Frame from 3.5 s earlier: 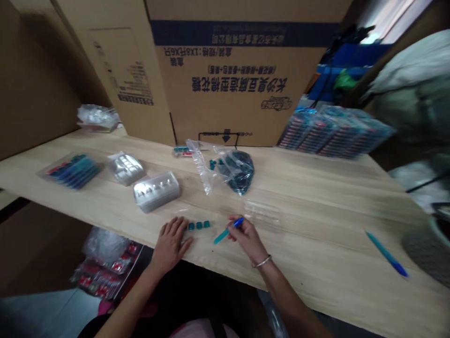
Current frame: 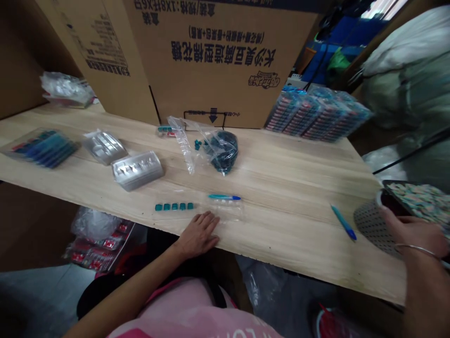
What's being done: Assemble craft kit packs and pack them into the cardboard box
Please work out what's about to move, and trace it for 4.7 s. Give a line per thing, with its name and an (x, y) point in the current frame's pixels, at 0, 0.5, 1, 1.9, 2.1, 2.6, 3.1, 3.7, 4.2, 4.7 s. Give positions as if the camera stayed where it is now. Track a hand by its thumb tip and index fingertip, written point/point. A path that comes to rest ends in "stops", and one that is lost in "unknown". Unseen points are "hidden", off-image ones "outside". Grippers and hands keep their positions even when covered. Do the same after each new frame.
clear tray with teal squares: (174, 207) (174, 207) (174, 207) (174, 207) (174, 207) (167, 218) (162, 242) (217, 203) (217, 201) (218, 199)
red bead packet: hidden (229, 216) (225, 215) (218, 214) (213, 213) (209, 214) (223, 206) stops
left hand: (217, 239)/(219, 220) (217, 239)/(219, 219) (173, 230)/(168, 211) (156, 231)/(137, 213) (157, 235)/(149, 214) (148, 233)/(149, 219) (150, 247)/(156, 239) (203, 198)/(204, 188) (202, 196)/(202, 187) (203, 214)/(204, 200)

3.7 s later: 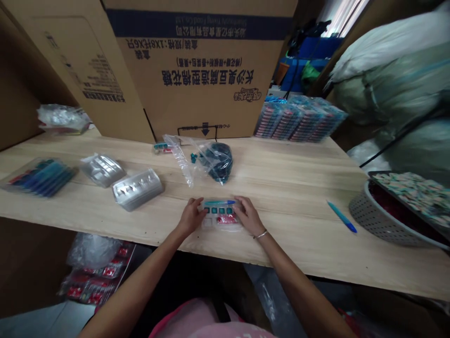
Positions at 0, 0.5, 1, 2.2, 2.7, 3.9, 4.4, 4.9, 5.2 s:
clear tray with teal squares: (219, 212) (219, 210) (221, 208) (219, 200) stops
bunch of small green-white sachets: hidden hidden hidden hidden (378, 182) (259, 206) stops
small green-white sachet: hidden hidden hidden hidden hidden (258, 214) (258, 219) (256, 220) (255, 223)
left hand: (205, 209)/(205, 199) (204, 207)/(203, 198) (207, 224)/(207, 211) (206, 225)/(205, 213) (197, 228)/(194, 217) (253, 213)/(255, 214) (252, 219)/(254, 221) (250, 224)/(254, 224) (252, 226)/(253, 228)
right hand: (235, 205)/(234, 197) (231, 202)/(230, 196) (232, 201)/(230, 197) (413, 191)/(412, 189) (363, 182)/(360, 185) (264, 219)/(262, 218) (262, 221)/(261, 222) (260, 224)/(256, 221) (258, 229)/(253, 226)

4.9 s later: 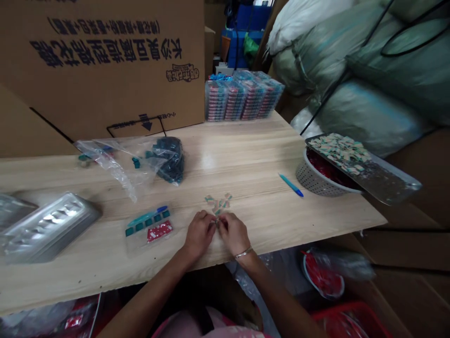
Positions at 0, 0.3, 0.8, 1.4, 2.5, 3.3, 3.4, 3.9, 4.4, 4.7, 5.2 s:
small green-white sachet: (217, 219) (216, 222) (215, 226) (209, 239) (204, 243) (202, 242) (201, 242) (198, 243) (200, 243) (196, 242) (180, 254)
small green-white sachet: hidden hidden (215, 220) (215, 220) (215, 220) (215, 220) (214, 221) (199, 242) (200, 243) (196, 242) (180, 255)
left hand: (212, 225)/(217, 224) (213, 227)/(216, 229) (215, 230)/(217, 232) (212, 240)/(209, 236) (203, 245)/(200, 238) (205, 247)/(200, 239) (204, 246)/(199, 238) (202, 242)/(200, 237) (204, 246)/(199, 239) (199, 248)/(193, 240) (181, 259)/(179, 251)
right hand: (221, 222)/(217, 220) (220, 229)/(215, 227) (226, 230)/(224, 231) (211, 237)/(209, 236) (210, 242)/(207, 242) (208, 233)/(207, 235) (214, 224)/(212, 224) (201, 241)/(198, 243) (229, 196)/(227, 197) (210, 222)/(205, 224) (185, 252)/(184, 257)

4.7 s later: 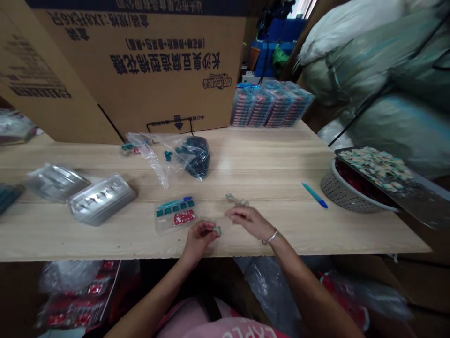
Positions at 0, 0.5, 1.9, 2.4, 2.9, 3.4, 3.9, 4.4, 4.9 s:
small green-white sachet: (218, 230) (204, 238) (175, 232) (172, 230) (169, 228) (167, 226) hidden hidden hidden
small green-white sachet: (219, 230) (204, 238) hidden hidden hidden hidden hidden hidden hidden
left hand: (222, 235)/(215, 228) (206, 241)/(203, 235) (159, 222)/(167, 219) (157, 214)/(165, 217) (157, 215)/(163, 217) (159, 224)/(166, 221) stops
right hand: (232, 215)/(226, 217) (208, 238)/(206, 241) (178, 235)/(175, 234) (169, 229)/(163, 229) (166, 223)/(161, 225) (175, 237)/(168, 231) (169, 224)/(170, 225) stops

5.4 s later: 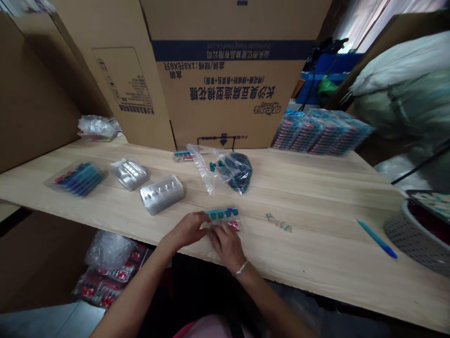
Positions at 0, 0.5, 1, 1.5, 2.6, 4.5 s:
red bead packet: (233, 225) (229, 229) (230, 227) (230, 227) (230, 227) (225, 232)
clear plastic kit tray: (224, 222) (222, 225) (225, 223) (225, 223) (225, 223) (216, 226)
stack of assembled kit packs: (76, 178) (76, 178) (76, 178) (76, 178) hidden (92, 221)
left hand: (206, 229)/(212, 226) (207, 236)/(212, 237) (209, 236)/(213, 231) (208, 237)/(213, 231) (210, 238)/(218, 230) (91, 216)/(97, 217)
right hand: (214, 234)/(210, 233) (247, 225)/(241, 224) (287, 227)/(287, 227) (277, 222)/(276, 221) outside (225, 238)/(218, 217)

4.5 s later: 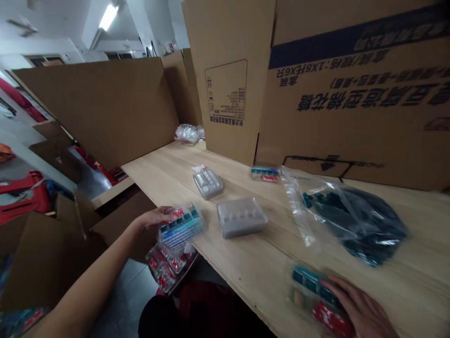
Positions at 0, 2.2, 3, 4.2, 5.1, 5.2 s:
teal and blue pen: hidden (380, 301) hidden outside outside outside
clear tray with teal squares: (318, 286) (396, 329) (387, 321) outside outside outside
red bead packet: (333, 319) outside outside outside hidden hidden
clear plastic kit tray: (316, 300) outside outside outside outside outside
stack of assembled kit packs: (181, 225) outside outside outside (356, 324) (361, 326)
left hand: (180, 219)/(181, 218) (363, 332)/(332, 300) outside/(329, 279) outside/(329, 294) (299, 325)/(298, 287) (305, 330)/(301, 289)
right hand: (327, 325)/(319, 284) outside/(404, 292) outside/(366, 281) outside outside/(352, 278) outside/(354, 279)

